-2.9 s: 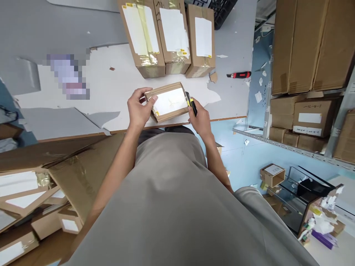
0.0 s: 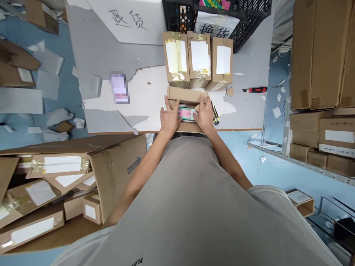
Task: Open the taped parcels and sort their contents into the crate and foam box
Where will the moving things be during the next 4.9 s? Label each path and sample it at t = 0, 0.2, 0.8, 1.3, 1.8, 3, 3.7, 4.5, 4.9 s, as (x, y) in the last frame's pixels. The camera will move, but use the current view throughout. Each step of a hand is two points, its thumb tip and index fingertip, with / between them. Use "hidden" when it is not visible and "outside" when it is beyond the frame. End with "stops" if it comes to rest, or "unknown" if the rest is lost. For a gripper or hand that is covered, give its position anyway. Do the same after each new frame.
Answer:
small cardboard parcel with slit tape: (187, 111) (187, 112) (187, 116) (188, 115) (190, 114) (188, 116) (189, 116) (187, 119) (187, 119)
green and pink product box: (187, 114) (187, 114) (187, 114) (187, 114) (187, 114) (185, 113) (186, 114) (180, 68) (168, 64)
left hand: (183, 117)/(178, 100) (179, 111)/(173, 97) (175, 117)/(182, 116) (174, 113)/(178, 107) (183, 120)/(186, 109) (180, 123)/(176, 103) (179, 122)/(164, 96) (183, 106)/(175, 90) (173, 106)/(165, 91)
right hand: (193, 108)/(201, 96) (203, 111)/(203, 98) (206, 116)/(199, 112) (202, 115)/(199, 111) (201, 116)/(199, 112) (197, 115)/(193, 110) (197, 121)/(192, 110) (181, 82)/(196, 56) (174, 78)/(192, 36)

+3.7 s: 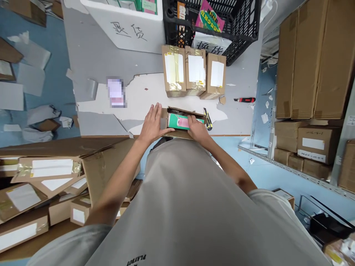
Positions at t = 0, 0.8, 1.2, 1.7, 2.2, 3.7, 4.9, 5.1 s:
green and pink product box: (182, 122) (180, 89) (171, 87) (151, 94) (162, 101) (197, 100) (203, 99) (206, 100)
left hand: (175, 129)/(162, 104) (180, 118)/(173, 101) (172, 118)/(164, 103) (159, 123)/(156, 111) unknown
right hand: (192, 128)/(187, 117) (180, 98)/(193, 75) (173, 95)/(191, 63) (154, 103)/(171, 73) (161, 108)/(181, 85) (203, 104)/(202, 84) (200, 105)/(217, 84) (199, 104)/(218, 83)

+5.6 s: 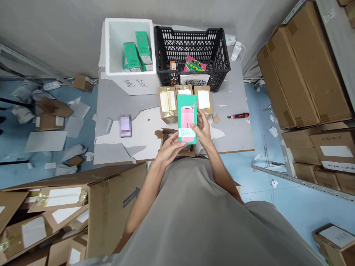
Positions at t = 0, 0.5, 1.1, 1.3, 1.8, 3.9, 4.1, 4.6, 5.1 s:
green and pink product box: (187, 119) (185, 118) (186, 122) (184, 121) (173, 137) (188, 121) (181, 119) (130, 78) (120, 60)
left hand: (186, 142)/(185, 132) (191, 140)/(178, 131) (184, 145)/(177, 133) (184, 143)/(172, 133) (160, 116)/(165, 123) (186, 137)/(179, 131) (174, 130)/(168, 130) (115, 84)/(115, 89) (102, 58)/(102, 60)
right hand: (190, 122)/(193, 106) (185, 122)/(195, 104) (192, 121)/(196, 103) (190, 111)/(192, 103) (166, 163)/(169, 159) (194, 98)/(190, 102) (184, 96)/(183, 98) (116, 80)/(125, 76) (122, 62)/(130, 63)

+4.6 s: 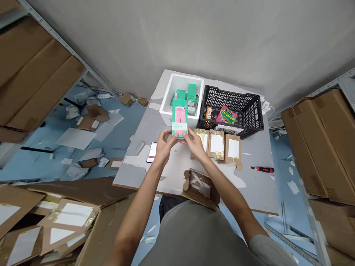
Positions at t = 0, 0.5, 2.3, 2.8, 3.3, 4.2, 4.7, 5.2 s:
small cardboard parcel with slit tape: (201, 188) (201, 188) (215, 224) (231, 226) (244, 228) stops
green and pink product box: (180, 119) (173, 104) stops
cardboard parcel with yellow tape over its label: (201, 142) (201, 142) (201, 142) (201, 142) (201, 142) (201, 142) (199, 148) (190, 158)
left hand: (177, 133)/(171, 132) (167, 104)/(164, 103) (215, 214)/(212, 217) unknown
right hand: (180, 132)/(181, 122) (180, 110)/(183, 109) (234, 251)/(230, 251) unknown

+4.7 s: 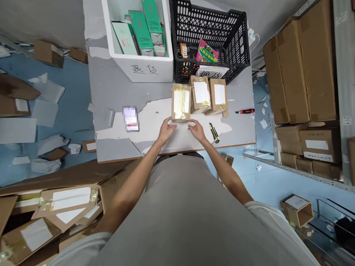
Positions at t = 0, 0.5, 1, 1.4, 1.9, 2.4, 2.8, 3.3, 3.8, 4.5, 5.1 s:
cardboard parcel with yellow tape over its label: (181, 103) (174, 116) (177, 133) (177, 134) (180, 132) (181, 129) (183, 132) (182, 132) (180, 133) (193, 132) (188, 131)
left hand: (176, 125)/(172, 117) (172, 144)/(169, 137) (166, 147)/(163, 137) (167, 145)/(166, 138) (165, 136)/(166, 140) (167, 144)/(166, 141) (168, 134)/(165, 135) (167, 142)/(165, 135) (167, 137)/(165, 138) (191, 148)/(189, 139) (179, 140)/(176, 137)
right hand: (187, 125)/(188, 121) (182, 104)/(184, 99) (198, 134)/(194, 132) (192, 141)/(190, 133) (195, 135)/(195, 137) (194, 139)/(194, 138) (195, 130)/(197, 132) (196, 139)/(196, 133) (193, 133)/(194, 135) (207, 132)/(206, 134) (202, 133)/(203, 136)

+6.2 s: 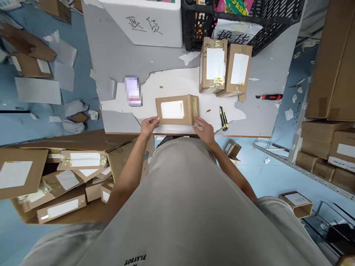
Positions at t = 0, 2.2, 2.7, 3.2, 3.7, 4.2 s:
yellow and black utility knife: (224, 119) (224, 119) (222, 116) (214, 114) (186, 116) (176, 117)
cardboard parcel with yellow tape over its label: (177, 110) (184, 114) (188, 113) (192, 112) stops
cardboard parcel with white label and handwriting: (214, 65) (232, 72) stops
cardboard parcel with plain white label: (238, 69) hidden (257, 71) stops
left hand: (163, 116)/(160, 119) (219, 92)/(217, 82) (173, 113)/(168, 105) (175, 118)/(174, 109) (176, 117)/(175, 109) (175, 115)/(176, 110)

